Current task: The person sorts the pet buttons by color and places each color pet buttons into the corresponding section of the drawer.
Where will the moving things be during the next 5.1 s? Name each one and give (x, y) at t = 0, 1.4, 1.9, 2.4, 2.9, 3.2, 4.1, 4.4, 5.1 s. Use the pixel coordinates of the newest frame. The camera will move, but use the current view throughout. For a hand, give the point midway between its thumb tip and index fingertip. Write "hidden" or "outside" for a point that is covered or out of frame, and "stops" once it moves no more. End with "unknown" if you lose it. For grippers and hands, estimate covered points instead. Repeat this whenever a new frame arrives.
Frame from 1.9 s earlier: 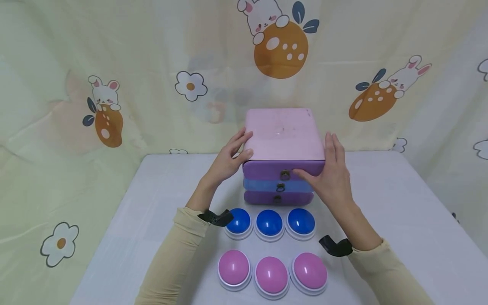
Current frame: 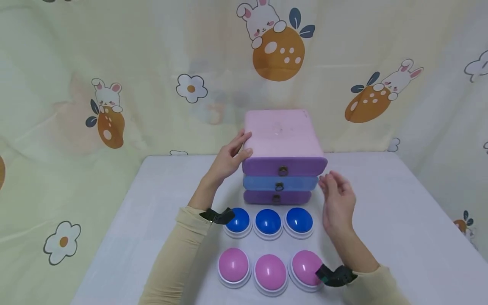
right hand: (326, 174) (290, 185) (287, 190) (287, 193) (285, 186) (281, 190) (284, 186) (284, 186) (289, 192)

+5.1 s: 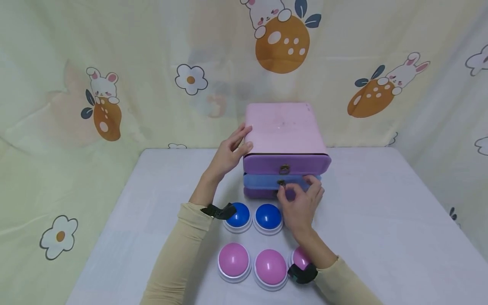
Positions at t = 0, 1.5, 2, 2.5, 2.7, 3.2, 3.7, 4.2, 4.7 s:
light blue drawer: (281, 181) (281, 191) stops
blue pet button: (308, 215) (308, 215) (308, 215) (308, 215) (308, 215) (303, 214) (304, 216) (315, 218) (341, 210)
right hand: (291, 188) (294, 208) (293, 213) (339, 193) (332, 201) (309, 209) (308, 210) (318, 216) (342, 210)

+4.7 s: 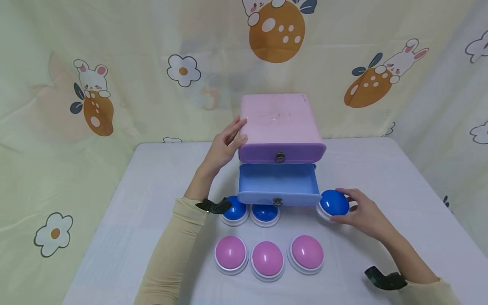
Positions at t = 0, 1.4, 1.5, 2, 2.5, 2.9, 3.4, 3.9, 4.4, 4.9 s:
blue pet button: (333, 205) (299, 178) (295, 179) (280, 180) (274, 180) (274, 182) (271, 181) (257, 170) (257, 165) (260, 166)
right hand: (338, 202) (310, 175) (306, 175) (290, 175) (283, 177) (288, 176) (293, 192) (279, 180) (277, 177) (290, 198)

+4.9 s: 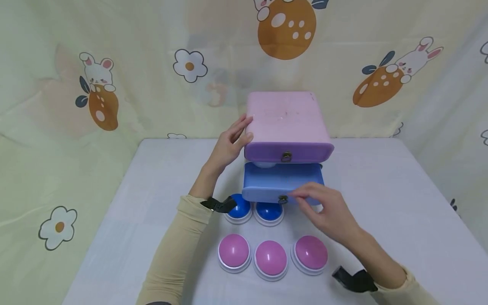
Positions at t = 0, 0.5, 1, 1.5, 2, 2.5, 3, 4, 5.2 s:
blue pet button: (268, 212) (268, 212) (268, 212) (269, 213) (273, 220) (281, 228) (298, 213) (303, 178) (295, 178)
right hand: (297, 198) (288, 213) (280, 212) (278, 210) (280, 215) (286, 224) (305, 208) (313, 174) (306, 174)

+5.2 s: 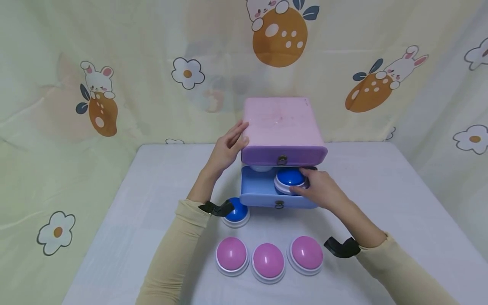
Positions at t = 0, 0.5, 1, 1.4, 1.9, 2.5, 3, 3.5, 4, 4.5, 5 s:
blue pet button: (291, 180) (289, 181) (290, 181) (289, 176) (289, 168) stops
blue pet button: (236, 212) (236, 212) (236, 212) (236, 212) (236, 212) (236, 212) (236, 212) (236, 212) (234, 211) (234, 212) (229, 220)
right hand: (301, 176) (300, 187) (293, 193) (289, 186) (291, 175) (285, 192) (253, 225) (241, 215) (239, 209) (239, 209) (236, 217)

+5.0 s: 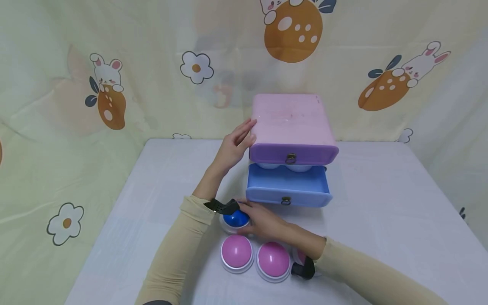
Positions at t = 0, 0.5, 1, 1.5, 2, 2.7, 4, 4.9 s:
blue pet button: (236, 219) (237, 225) (247, 224) (272, 196) (289, 178) (283, 180) (269, 182) (269, 182)
right hand: (243, 215) (245, 221) (256, 219) (283, 191) (299, 175) (292, 176) (278, 179) (299, 192)

